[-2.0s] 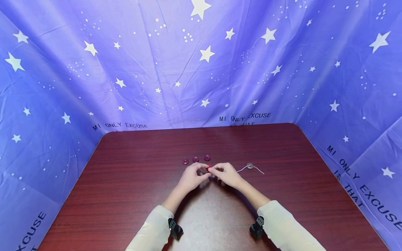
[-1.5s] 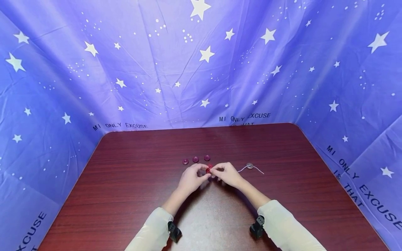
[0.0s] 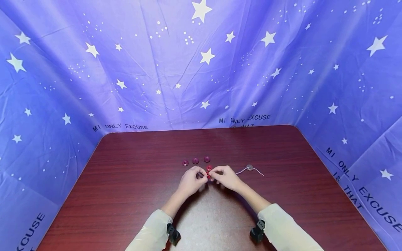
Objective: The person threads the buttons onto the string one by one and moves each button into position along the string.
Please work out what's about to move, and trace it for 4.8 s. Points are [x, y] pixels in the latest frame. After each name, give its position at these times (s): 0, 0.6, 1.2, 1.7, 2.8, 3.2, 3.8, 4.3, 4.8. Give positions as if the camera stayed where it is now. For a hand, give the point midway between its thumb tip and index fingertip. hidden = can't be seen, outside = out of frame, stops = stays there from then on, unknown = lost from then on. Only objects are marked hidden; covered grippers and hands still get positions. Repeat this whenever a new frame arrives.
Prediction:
red button: [209, 175] [209, 175] [210, 176] [211, 176] [222, 173] [225, 170] [227, 169] [229, 168] [230, 168]
thin white string: [238, 172] [238, 172] [240, 171] [241, 170] [217, 174] [221, 172] [222, 171] stops
right hand: [212, 176] [210, 177] [212, 178] [214, 177] [224, 173] [227, 172] [230, 170] [232, 169] [233, 169]

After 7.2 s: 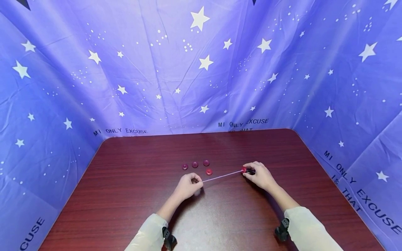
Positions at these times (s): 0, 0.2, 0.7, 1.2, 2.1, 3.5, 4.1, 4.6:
thin white string: [229, 174] [229, 174] [230, 175] [229, 175] [216, 178] [238, 175] [239, 174] [218, 175]
left hand: [203, 185] [203, 185] [204, 185] [204, 184] [208, 182] [211, 184] [210, 181] [211, 176]
right hand: [247, 172] [248, 172] [248, 172] [247, 171] [219, 173] [213, 183] [216, 181] [221, 177]

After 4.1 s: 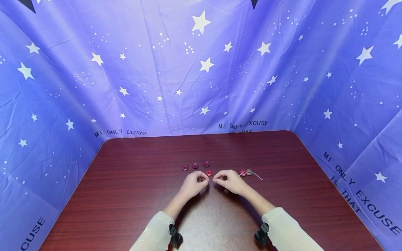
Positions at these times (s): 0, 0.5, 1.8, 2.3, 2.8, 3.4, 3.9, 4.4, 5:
thin white string: [239, 175] [218, 176] [217, 177] [218, 177] [219, 176] [218, 175] [217, 175] [216, 173] [214, 173]
left hand: [210, 182] [211, 177] [213, 174] [212, 175] [211, 176] [210, 176] [211, 175] [210, 174] [209, 172]

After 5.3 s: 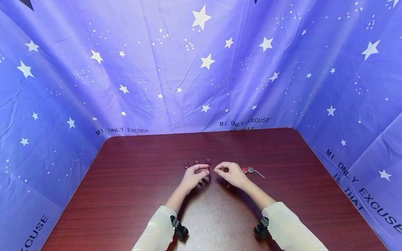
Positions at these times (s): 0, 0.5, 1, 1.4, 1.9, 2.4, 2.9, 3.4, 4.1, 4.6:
thin white string: [214, 171] [241, 172] stops

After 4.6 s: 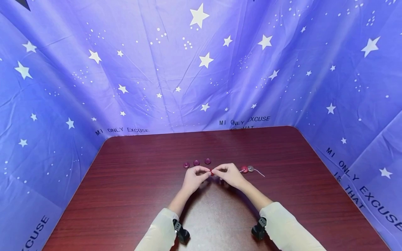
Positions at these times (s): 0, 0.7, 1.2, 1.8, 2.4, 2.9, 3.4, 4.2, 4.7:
red button: [212, 172] [211, 172] [211, 174] [213, 176] [221, 175] [227, 173] [231, 172] [235, 171] [237, 170]
thin white string: [241, 171] [241, 171] [240, 171] [241, 170] [216, 175] [221, 174] [225, 173] [228, 173] [229, 172]
left hand: [213, 174] [211, 174] [211, 176] [212, 178] [210, 178] [208, 179] [207, 180] stops
right hand: [216, 173] [214, 175] [213, 176] [215, 178] [224, 177] [230, 175] [234, 174] [238, 173] [240, 172]

